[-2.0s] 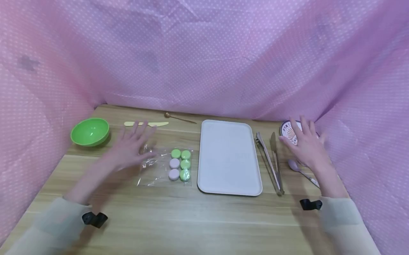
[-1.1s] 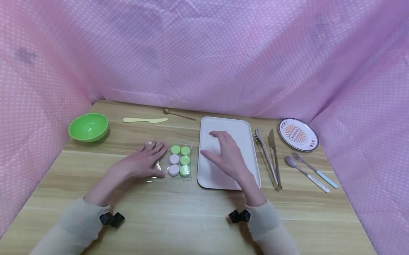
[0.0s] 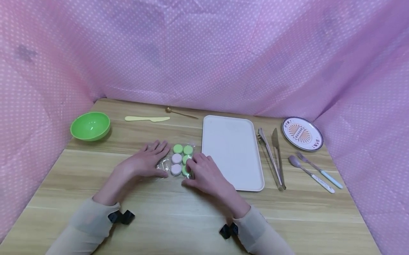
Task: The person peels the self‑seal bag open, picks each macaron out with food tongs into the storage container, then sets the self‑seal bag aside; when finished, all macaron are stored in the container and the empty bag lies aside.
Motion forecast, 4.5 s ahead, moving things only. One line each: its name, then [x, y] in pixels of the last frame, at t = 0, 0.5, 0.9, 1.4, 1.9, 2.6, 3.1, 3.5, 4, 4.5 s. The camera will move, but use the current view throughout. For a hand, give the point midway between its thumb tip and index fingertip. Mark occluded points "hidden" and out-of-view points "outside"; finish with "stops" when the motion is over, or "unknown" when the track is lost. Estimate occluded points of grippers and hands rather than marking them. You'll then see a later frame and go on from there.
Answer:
right hand: [184, 180] [186, 178] [187, 178] [191, 175] [195, 174] [191, 172] [195, 171] [195, 166] [196, 164] [194, 158]

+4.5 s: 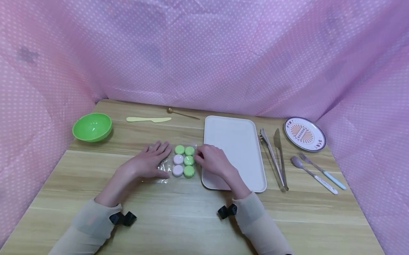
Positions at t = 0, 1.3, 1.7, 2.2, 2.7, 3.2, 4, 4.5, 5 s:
metal food tongs: [276, 159] [276, 159] [276, 159] [276, 159] [277, 159] [276, 159] [275, 151] [252, 141] [233, 148]
right hand: [195, 159] [208, 155] [243, 145] [276, 146] [275, 148] [276, 149] [269, 141] [244, 135] [224, 147]

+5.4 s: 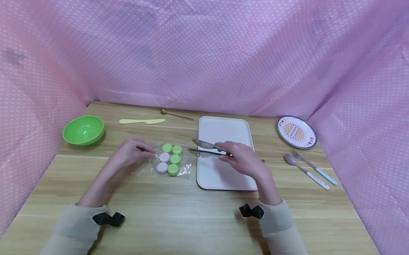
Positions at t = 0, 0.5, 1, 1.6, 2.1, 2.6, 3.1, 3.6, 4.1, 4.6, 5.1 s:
metal food tongs: [225, 152] [216, 156] [220, 155] [212, 160] [208, 160] [209, 160] [209, 160] [208, 161] [213, 158] [239, 142] [240, 140]
green macaron: [175, 159] [175, 159] [175, 159] [175, 159] [175, 159] [175, 159] [175, 159] [175, 160] [180, 156] [208, 132] [212, 131]
right hand: [215, 153] [206, 160] [210, 160] [201, 163] [197, 163] [198, 163] [199, 164] [198, 164] [204, 162] [230, 142] [232, 139]

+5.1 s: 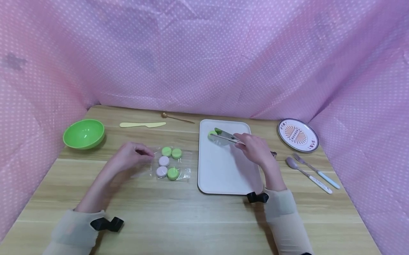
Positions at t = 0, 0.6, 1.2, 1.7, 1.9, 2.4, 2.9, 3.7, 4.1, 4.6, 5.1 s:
metal food tongs: [241, 143] [240, 144] [240, 144] [240, 144] [242, 143] [230, 152] [216, 158] [209, 154] stops
right hand: [233, 142] [233, 143] [232, 143] [233, 143] [233, 142] [219, 153] [205, 162] [201, 158] [199, 158] [200, 159] [201, 161]

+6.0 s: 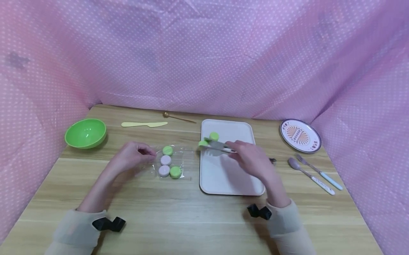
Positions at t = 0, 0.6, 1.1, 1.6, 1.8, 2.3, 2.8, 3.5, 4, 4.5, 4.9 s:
metal food tongs: [236, 151] [259, 145] [258, 146] [258, 146] [258, 146] [258, 146] [258, 146] [239, 154] [217, 160] [213, 166] [208, 169]
green macaron: [204, 145] [230, 135] stops
right hand: [226, 153] [251, 144] [250, 145] [250, 146] [250, 146] [250, 146] [250, 146] [228, 155] [207, 163] [203, 170] [198, 174]

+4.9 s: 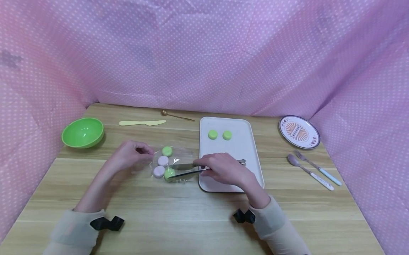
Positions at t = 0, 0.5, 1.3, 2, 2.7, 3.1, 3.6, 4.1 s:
metal food tongs: [206, 167] [208, 165] [210, 162] [227, 154] [248, 151] stops
green macaron: [170, 174] [173, 170] [175, 165] [191, 152] [214, 146] stops
right hand: [197, 173] [198, 170] [199, 167] [216, 157] [238, 151] stops

